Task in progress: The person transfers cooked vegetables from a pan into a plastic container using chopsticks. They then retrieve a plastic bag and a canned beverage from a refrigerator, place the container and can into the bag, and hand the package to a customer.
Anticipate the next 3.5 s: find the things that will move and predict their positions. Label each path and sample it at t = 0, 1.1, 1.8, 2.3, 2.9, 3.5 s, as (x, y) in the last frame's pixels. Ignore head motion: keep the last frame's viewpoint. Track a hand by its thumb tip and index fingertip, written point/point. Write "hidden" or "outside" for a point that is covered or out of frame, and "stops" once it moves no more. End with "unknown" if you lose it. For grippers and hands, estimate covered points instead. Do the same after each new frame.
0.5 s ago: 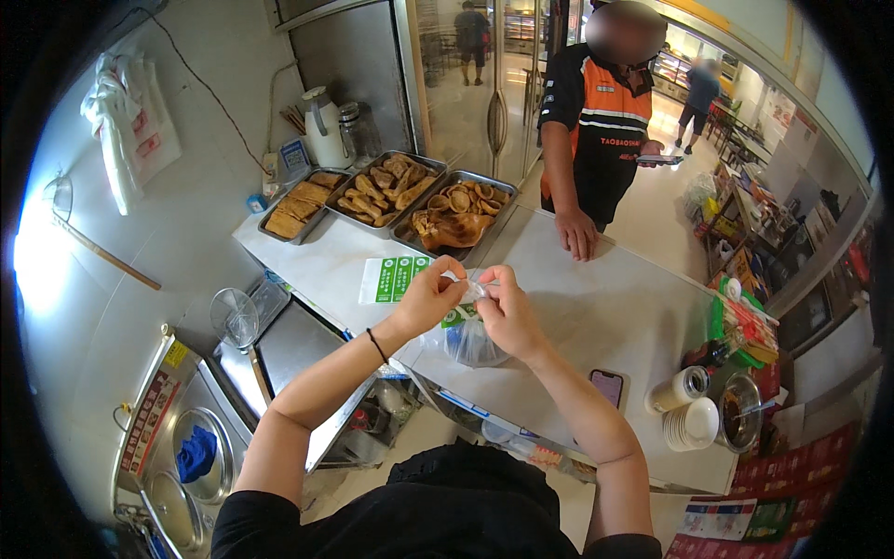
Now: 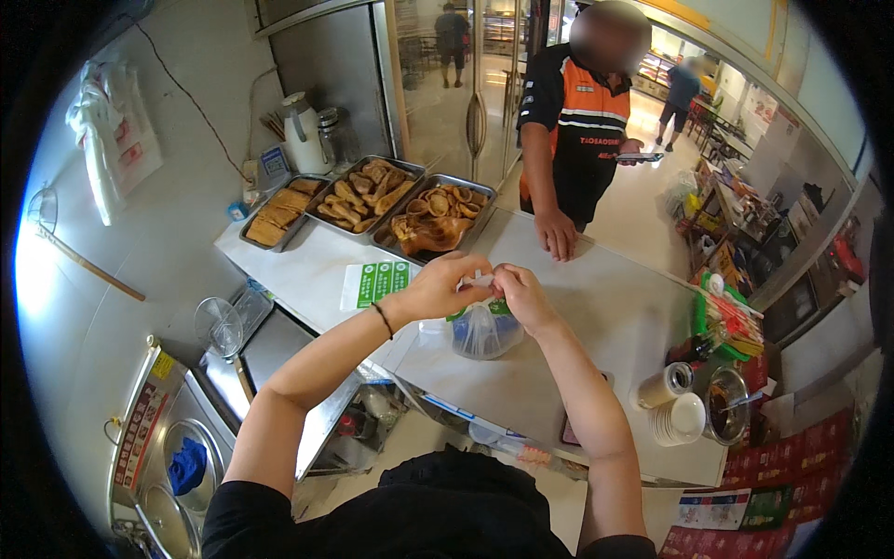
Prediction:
clear plastic bag with food container: (483, 327) (566, 282) (617, 198) hidden hidden hidden
green and white sticker sheet: (377, 285) (377, 285) (389, 311) (370, 338) (304, 403) (330, 388)
left hand: (485, 285)/(485, 278) (577, 233)/(582, 234) (421, 358)/(404, 329) (358, 362)/(341, 354) (320, 422)/(312, 410) (337, 404)/(334, 391)
right hand: (496, 270)/(496, 289) (595, 241)/(589, 234) (546, 332)/(546, 324) (407, 360)/(407, 337) (338, 390)/(335, 390) (423, 331)/(424, 342)

